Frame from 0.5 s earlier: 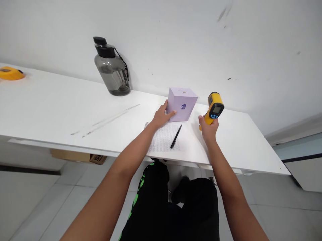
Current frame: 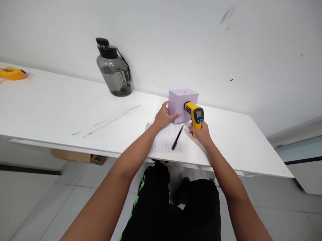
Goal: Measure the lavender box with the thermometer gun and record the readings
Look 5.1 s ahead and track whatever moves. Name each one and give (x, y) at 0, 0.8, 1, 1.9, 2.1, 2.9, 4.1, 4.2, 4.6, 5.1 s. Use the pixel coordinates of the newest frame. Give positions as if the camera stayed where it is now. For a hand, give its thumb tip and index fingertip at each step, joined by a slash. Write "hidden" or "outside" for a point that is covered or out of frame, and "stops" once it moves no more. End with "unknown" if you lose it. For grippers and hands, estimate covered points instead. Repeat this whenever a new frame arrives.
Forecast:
lavender box: (182, 105) (180, 105) (180, 105) (177, 102) (176, 101) (173, 98) stops
yellow thermometer gun: (195, 116) (194, 116) (194, 116) (212, 111) (211, 110) (201, 116) (200, 121) stops
black pen: (178, 137) (178, 137) (178, 137) (178, 137) (178, 137) (178, 137) (174, 138) (170, 131) (201, 133) (197, 128)
left hand: (180, 114)/(170, 102) (180, 114)/(170, 103) (179, 114)/(170, 103) (175, 114)/(165, 100) (175, 112)/(163, 98) (168, 105)/(159, 98) (167, 104)/(163, 99) unknown
right hand: (186, 125)/(191, 122) (186, 125)/(190, 121) (186, 125)/(189, 122) (200, 117)/(206, 113) (199, 117)/(205, 113) (196, 123)/(201, 119) (178, 133)/(174, 133) (178, 132)/(177, 132) (186, 122)/(187, 128) (180, 122)/(185, 132)

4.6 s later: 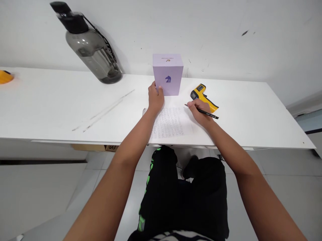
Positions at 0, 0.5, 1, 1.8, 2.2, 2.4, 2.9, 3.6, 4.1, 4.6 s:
black pen: (202, 112) (198, 107) stops

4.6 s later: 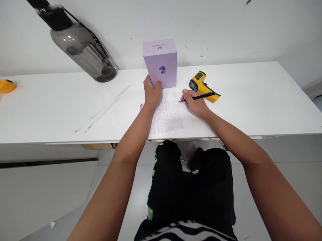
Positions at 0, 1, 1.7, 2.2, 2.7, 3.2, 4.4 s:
lavender box: (161, 64) (161, 64) (164, 67) (165, 66) (169, 69) stops
yellow thermometer gun: (202, 86) (200, 82) (197, 82) (213, 75) (211, 74) (203, 74) (194, 78)
black pen: (198, 97) (177, 103) stops
left hand: (160, 77)/(154, 73) (162, 79)/(148, 70) (169, 88)/(147, 68) (167, 85)/(155, 74) (167, 88)/(159, 86) (171, 83)/(151, 70) (179, 84)/(162, 78)
right hand: (178, 87)/(182, 101) (196, 86)/(198, 77) (191, 90)/(198, 83) (212, 68)/(208, 78) (208, 67)/(204, 81) (189, 82)/(195, 83) (181, 89)/(189, 88)

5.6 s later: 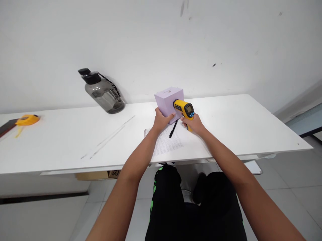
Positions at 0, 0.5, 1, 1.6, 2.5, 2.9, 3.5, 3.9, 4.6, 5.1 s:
lavender box: (169, 104) (169, 104) (168, 104) (169, 103) (169, 103) (169, 103) (163, 99) (164, 100) (163, 98) (165, 98)
yellow thermometer gun: (185, 110) (185, 110) (184, 111) (211, 101) (202, 101) (198, 103) (195, 106) (192, 108) (193, 108) (187, 111)
left hand: (175, 114)/(162, 109) (174, 113)/(162, 109) (174, 113)/(162, 109) (173, 113)/(162, 108) (173, 112)/(162, 107) (173, 112)/(161, 106) (170, 111)/(154, 103) (171, 112)/(155, 105) (169, 109)/(151, 100) (169, 109)/(153, 101)
right hand: (176, 118)/(182, 116) (177, 119)/(183, 116) (176, 119)/(183, 117) (198, 105)/(205, 101) (192, 110)/(199, 100) (192, 111)/(199, 102) (193, 113)/(197, 106) (192, 114)/(194, 109) (191, 113)/(195, 108) (182, 124)/(175, 123)

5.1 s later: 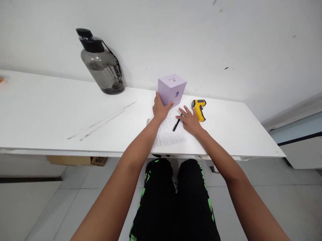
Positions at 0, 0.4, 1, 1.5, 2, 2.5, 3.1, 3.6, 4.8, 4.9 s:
black pen: (177, 123) (183, 110) (196, 120) (195, 119) (195, 118) (195, 118) (196, 118) stops
right hand: (184, 120)/(176, 117) (187, 115)/(185, 115) (184, 114)/(184, 123) (180, 117)/(183, 124) (181, 118)/(184, 124) (181, 118)/(185, 125) (180, 117)/(184, 124) (181, 117)/(186, 124) (187, 110)/(187, 112) (186, 111)/(187, 111)

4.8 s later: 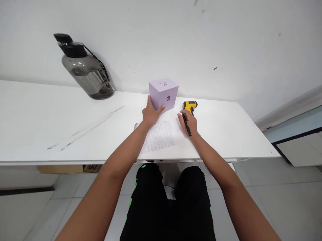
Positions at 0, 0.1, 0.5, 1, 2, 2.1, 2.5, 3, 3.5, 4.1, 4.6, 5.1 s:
lavender box: (164, 94) (165, 96) (165, 97) (164, 97) (170, 106) (171, 106) (171, 105) (172, 106) (171, 104) (170, 102) (169, 103) (167, 104)
yellow thermometer gun: (189, 107) (189, 107) (189, 107) (191, 107) (189, 109) (190, 109) (190, 109) (190, 109) (193, 108) (196, 100) (196, 100) (188, 101)
black pen: (186, 124) (185, 124) (184, 124) (189, 118) (189, 115) (190, 115) (191, 114) (191, 114) (195, 115) (194, 120) (196, 122) (192, 127)
left hand: (166, 106)/(151, 94) (166, 106)/(151, 95) (166, 110)/(154, 97) (165, 110)/(154, 100) (171, 119)/(161, 111) (171, 119)/(161, 111) (171, 118)/(161, 110) (171, 119)/(161, 109) (169, 116)/(157, 102) (165, 113)/(162, 109) stops
right hand: (177, 113)/(178, 114) (177, 114)/(178, 113) (178, 116)/(178, 113) (190, 113)/(191, 109) (185, 116)/(190, 107) (186, 116)/(190, 108) (186, 115)/(190, 109) (186, 115)/(190, 109) (190, 114)/(194, 108) (189, 112)/(193, 105) (189, 111)/(194, 104) (183, 116)/(187, 106)

